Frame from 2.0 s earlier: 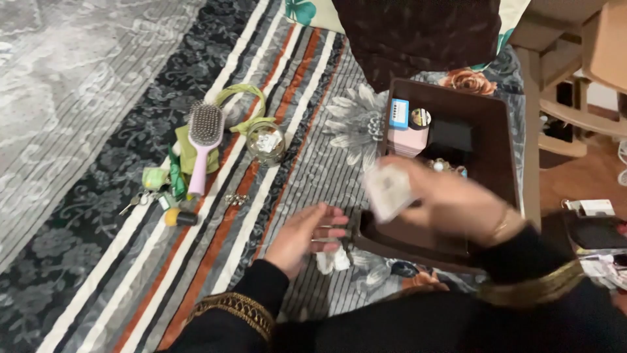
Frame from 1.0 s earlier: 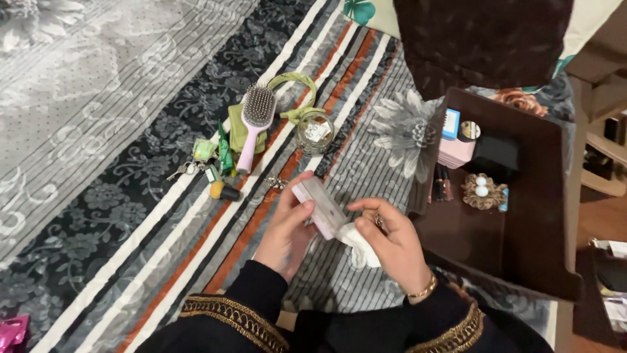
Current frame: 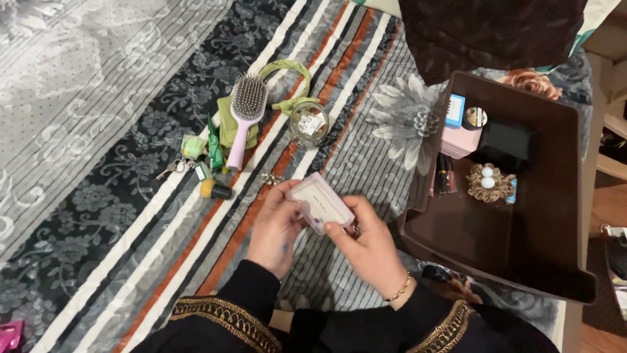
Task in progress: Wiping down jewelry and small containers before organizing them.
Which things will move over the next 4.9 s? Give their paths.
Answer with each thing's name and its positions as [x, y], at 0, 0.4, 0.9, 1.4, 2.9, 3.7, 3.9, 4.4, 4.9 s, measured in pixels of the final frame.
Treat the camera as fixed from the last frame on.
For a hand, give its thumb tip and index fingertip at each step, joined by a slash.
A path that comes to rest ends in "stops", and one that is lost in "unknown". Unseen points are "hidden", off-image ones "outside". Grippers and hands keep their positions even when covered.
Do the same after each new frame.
small clear-lidded jewelry box: [319, 203] [316, 202] [312, 199] [317, 202] [328, 211] [315, 209] [313, 209] [307, 212] [334, 209]
left hand: [301, 205]/[301, 186] [307, 205]/[291, 178] [307, 204]/[291, 184] [317, 201]/[294, 191] [340, 232]/[306, 203] [337, 214]/[300, 195] [330, 216]/[299, 197] [323, 214]/[297, 206] [335, 227]/[325, 181]
right hand: [328, 225]/[334, 209] [341, 205]/[336, 218] [340, 213]/[334, 212] [339, 213]/[333, 219] [340, 215]/[340, 234] [333, 231]/[344, 232] [327, 236]/[338, 234] [319, 236]/[333, 235] [344, 199]/[334, 208]

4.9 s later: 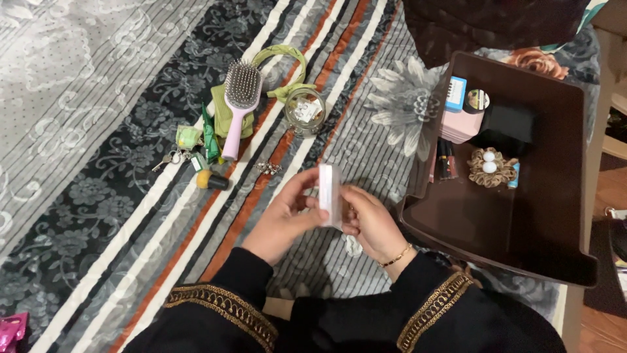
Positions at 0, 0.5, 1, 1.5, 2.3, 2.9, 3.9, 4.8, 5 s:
small clear-lidded jewelry box: [330, 196] [328, 206] [331, 210] [331, 219] [297, 205] [292, 201] [304, 201] [312, 208] [313, 208]
left hand: [330, 215]/[320, 168] [349, 240]/[320, 170] [341, 247]/[330, 177] [337, 251]/[328, 184] [290, 194]/[287, 181] [283, 190]/[278, 183] [288, 205]/[283, 192] [305, 209]/[291, 202] [305, 209]/[290, 203]
right hand: [340, 187]/[330, 195] [336, 193]/[328, 200] [321, 214]/[333, 191] [322, 216]/[329, 207] [357, 180]/[330, 191] [350, 181]/[333, 187] [339, 212]/[328, 195] [337, 219]/[324, 202] [340, 224]/[329, 209]

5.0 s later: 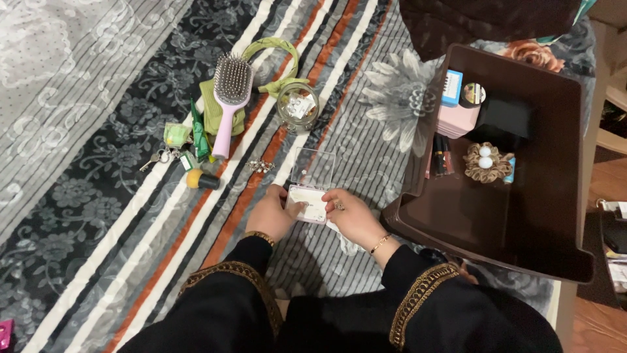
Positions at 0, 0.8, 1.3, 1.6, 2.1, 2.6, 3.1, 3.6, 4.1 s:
ornate beaded metal earrings: [261, 166] [261, 166] [261, 166] [268, 169] [270, 171] [269, 173] [290, 181] [299, 196] [308, 205]
thin metal jewelry piece: [336, 204] [311, 203] [311, 203] [308, 204] [312, 207] [319, 208] stops
left hand: [300, 204]/[285, 198] [302, 207]/[292, 205] [261, 181]/[257, 161] [262, 180]/[259, 167] [268, 183]/[265, 177] [279, 171]/[279, 170] [298, 183]/[303, 184] [308, 204]/[308, 192] [297, 202]/[298, 193]
right hand: [335, 218]/[325, 203] [336, 204]/[312, 185] [324, 207]/[315, 193] [315, 206]/[312, 205] [318, 208]/[316, 205] [340, 184]/[336, 184] [349, 179]/[346, 179] [336, 187]/[334, 187] [334, 198]/[325, 194]

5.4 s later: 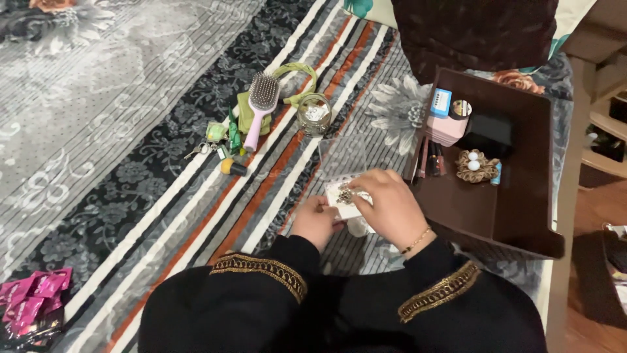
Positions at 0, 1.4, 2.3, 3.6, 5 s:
small clear-lidded jewelry box: [348, 197] [357, 193] [356, 196] [331, 194] [331, 194]
ornate beaded metal earrings: [347, 194] [365, 182] [374, 186] [346, 186] [331, 201]
left hand: [336, 208]/[334, 203] [343, 201]/[346, 198] [340, 204]/[342, 201] [347, 194]/[349, 185] [321, 186]/[325, 190]
right hand: [357, 198]/[354, 188] [371, 167]/[365, 171] [373, 168]/[369, 164] [350, 183]/[345, 175] [340, 196]/[338, 184]

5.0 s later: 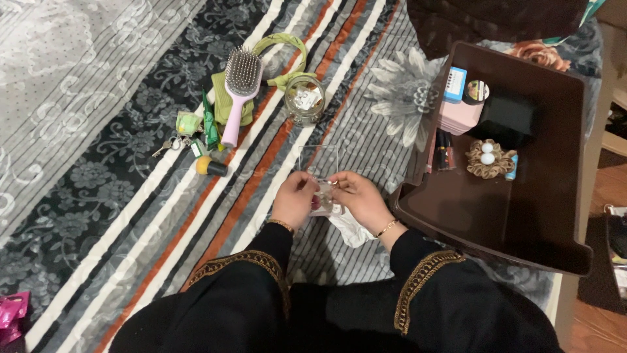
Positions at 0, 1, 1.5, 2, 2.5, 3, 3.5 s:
left hand: [311, 182]/[315, 186] [318, 194]/[316, 194] [313, 195]/[313, 188] [313, 199]/[318, 194] [313, 205]/[312, 197] [309, 204]/[311, 201] [309, 205]/[313, 207]
right hand: [333, 193]/[330, 179] [338, 205]/[334, 198] [337, 203]/[331, 201] [335, 206]/[331, 195] [333, 208]/[330, 206] [337, 204]/[328, 196] [333, 205]/[325, 196]

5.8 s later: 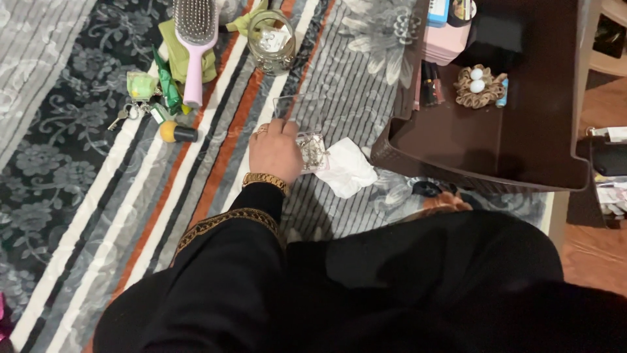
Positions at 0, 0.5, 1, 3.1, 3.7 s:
ornate beaded metal earrings: [310, 151] [314, 159] [307, 167] [296, 160] [296, 160]
left hand: [294, 144]/[292, 134] [303, 159]/[305, 155] [298, 172]/[298, 169] [277, 148]/[272, 144] [282, 166]/[281, 163]
right hand: [404, 318]/outside [344, 193]/[334, 194] [321, 172]/[324, 169] unknown

